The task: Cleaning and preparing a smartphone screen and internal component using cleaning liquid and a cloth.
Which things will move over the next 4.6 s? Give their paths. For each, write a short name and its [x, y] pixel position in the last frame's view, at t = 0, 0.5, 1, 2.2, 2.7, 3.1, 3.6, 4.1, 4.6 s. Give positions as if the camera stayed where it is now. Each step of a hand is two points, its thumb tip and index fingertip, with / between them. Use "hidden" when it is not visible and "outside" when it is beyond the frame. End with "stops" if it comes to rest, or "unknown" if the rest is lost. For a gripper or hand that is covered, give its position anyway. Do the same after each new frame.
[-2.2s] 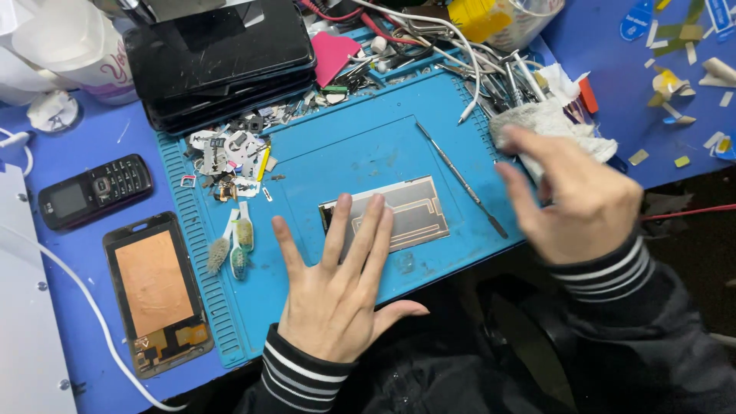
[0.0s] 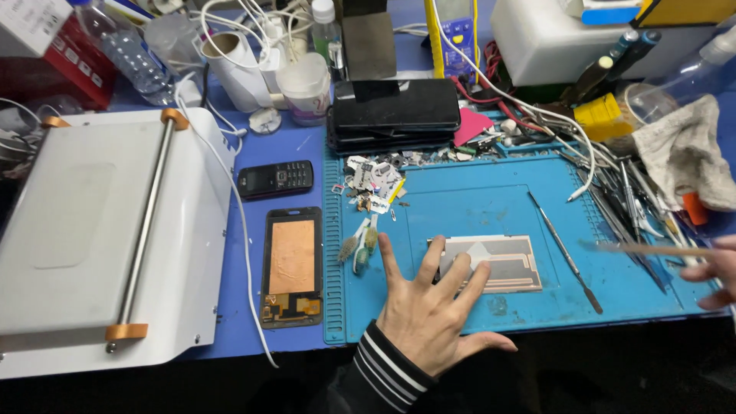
orange ballpoint pen: [655, 250] [576, 213] [520, 209] [520, 221] [525, 219] stops
left hand: [513, 347]/[483, 262] [466, 302]/[454, 280] [466, 307]/[446, 270] stops
right hand: [702, 247]/[714, 234] [538, 224]/[579, 199] [470, 248]/[489, 223] [464, 250]/[475, 240] [473, 245]/[485, 237] [471, 245]/[483, 238] [473, 246]/[485, 237] [471, 244]/[487, 235] [481, 239]/[497, 225]

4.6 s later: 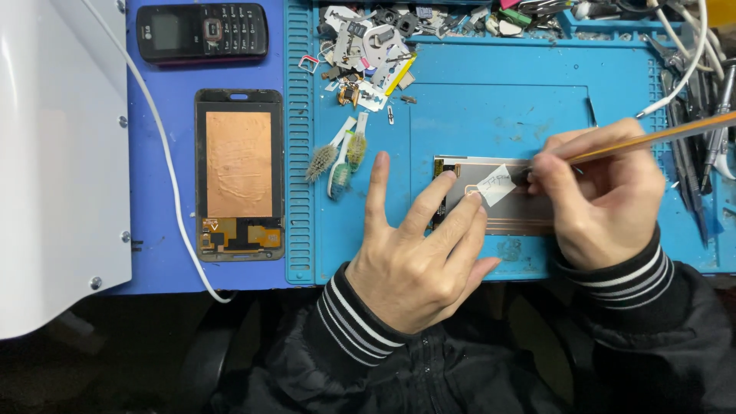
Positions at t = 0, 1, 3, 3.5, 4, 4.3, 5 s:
silver-backed display panel with white label: [499, 197] [503, 197] outside outside outside outside outside
orange ballpoint pen: [633, 143] [613, 209] hidden hidden hidden [548, 163] [507, 231]
left hand: [495, 255]/[481, 210] [489, 235]/[450, 153] outside outside outside unknown
right hand: [536, 162]/[572, 149] [563, 181]/[589, 145] unknown

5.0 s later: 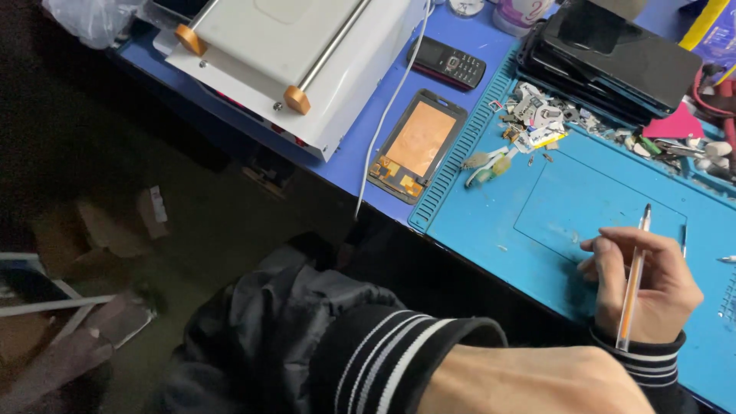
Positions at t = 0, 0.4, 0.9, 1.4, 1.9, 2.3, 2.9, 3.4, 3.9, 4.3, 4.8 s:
orange ballpoint pen: [634, 278] [626, 288] [619, 307] [612, 312] [606, 312] [615, 298] [606, 294] [608, 297] [561, 300] [693, 375] [580, 349]
copper-backed smartphone screen: [416, 145] [416, 145] [416, 145] [416, 145] [416, 145] [416, 145] [411, 141] [420, 140] [482, 221] [602, 245] [537, 262]
left hand: [563, 295]/[570, 297] [524, 254]/[550, 209] [447, 179]/[436, 110] [451, 185]/[415, 138] [450, 182]/[435, 118] [391, 166]/[396, 151] [418, 172]/[415, 173] [402, 149]/[398, 155] [492, 214]/[496, 209] [536, 202]/[541, 141] [607, 288]/[591, 211]
right hand: [606, 243]/[618, 236] [598, 256]/[605, 243] [597, 275]/[605, 257] [593, 282]/[598, 266] [585, 279]/[592, 264] [585, 261]/[598, 248] [573, 261]/[586, 246] [576, 262]/[588, 248] [503, 294]/[553, 233] [621, 285]/[638, 275] [555, 314]/[585, 286]

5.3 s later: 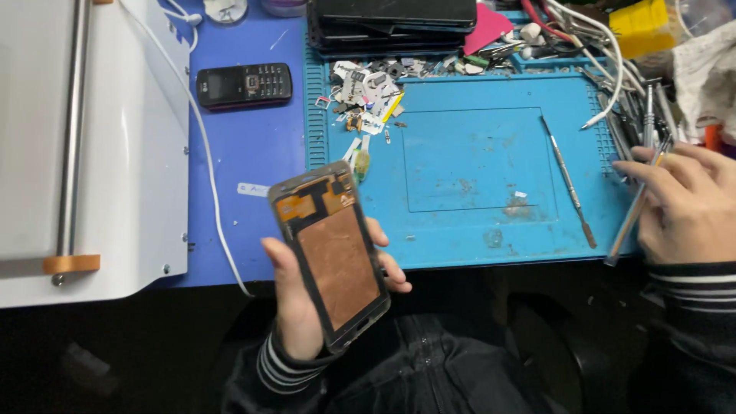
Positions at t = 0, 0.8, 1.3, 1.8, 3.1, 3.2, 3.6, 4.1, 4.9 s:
orange ballpoint pen: [636, 204] [611, 201] stops
copper-backed smartphone screen: [330, 255] [459, 202] [455, 207] [467, 191] [245, 308] [251, 305] [273, 302] [277, 301] [287, 269]
bunch of toothbrush heads: [359, 156] [359, 156] [359, 156] [359, 156] [367, 198] [369, 202] [518, 78] [526, 65] [526, 65]
left hand: [266, 242]/[356, 187] [426, 238]/[411, 180] [426, 244]/[410, 185] [423, 236]/[410, 180] [229, 333]/[271, 255] [236, 327]/[277, 255] [273, 324]/[305, 249] [306, 318]/[335, 239] [346, 289]/[373, 219]
right hand: [642, 194]/[630, 155] [509, 248]/[485, 229] [505, 258]/[486, 239] [511, 254]/[500, 231] [382, 204]/[361, 202] [383, 207]/[364, 207] [544, 76]/[525, 51] [578, 92]/[586, 60] [677, 178]/[726, 179]

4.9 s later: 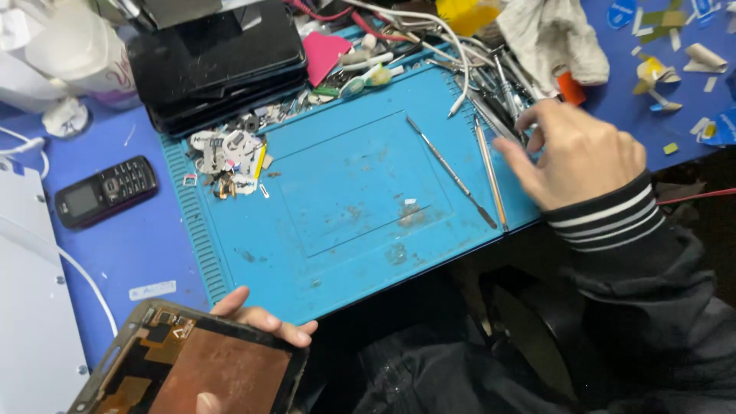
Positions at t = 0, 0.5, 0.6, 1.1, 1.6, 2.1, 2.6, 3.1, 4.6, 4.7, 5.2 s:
copper-backed smartphone screen: [195, 368] [183, 386] [176, 385] [321, 373] outside outside outside outside outside outside outside
stained white cloth: [552, 40] [558, 35] [602, 30] [418, 293] [267, 225] [158, 200] [262, 397] [100, 223] [150, 377] [145, 358] [117, 253]
white charging cable: [69, 259] [69, 259] [69, 259] [69, 259] [69, 259] [69, 259] [69, 259] [69, 259] [46, 326] [42, 311] [55, 328]
left hand: [212, 385]/[239, 290] [206, 393]/[233, 293] [200, 389]/[224, 294] outside/[354, 332] outside/[225, 374] outside outside outside outside outside outside
right hand: [507, 133]/[540, 121] [573, 17]/outside [566, 34]/[571, 19] [391, 274]/[423, 283] [261, 255]/[210, 221] [150, 221]/[128, 205] [259, 409]/[206, 408] [103, 238]/[59, 234] [186, 405]/[176, 401] outside [125, 261]/[94, 246]

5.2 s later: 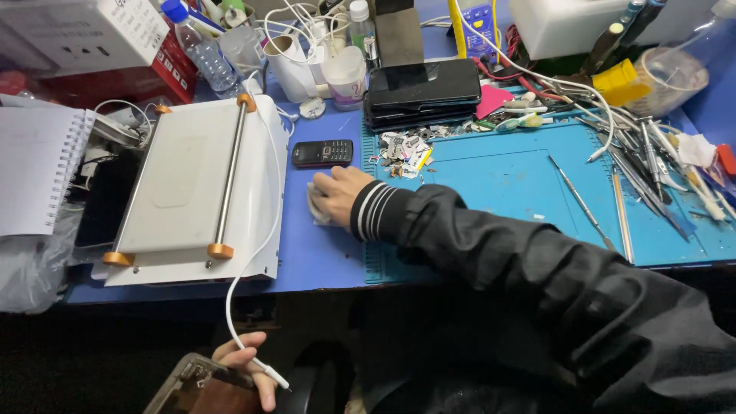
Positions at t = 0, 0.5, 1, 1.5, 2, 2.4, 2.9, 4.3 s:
copper-backed smartphone screen: [207, 391] [195, 399] [223, 390] [258, 367] [253, 363] [250, 365] [297, 365] [420, 213]
stained white cloth: [317, 205] [349, 296] outside [397, 232] [365, 319] [441, 207] [504, 331] hidden
white charging cable: [267, 239] [273, 224] [282, 232] [281, 232] [282, 222] [277, 214] stops
left hand: [220, 374]/[246, 347] outside/[249, 331] [247, 407]/[257, 339] [285, 383]/[283, 324] [280, 377]/[271, 320] [282, 375]/[270, 320] [320, 388]/[321, 327] [437, 201]/[433, 167]
right hand: [329, 208]/[316, 192] [352, 294]/[338, 287] [349, 406]/[340, 399] [408, 246]/[382, 238] [387, 325]/[373, 330] [457, 224]/[428, 201] [531, 346]/[476, 312] unknown

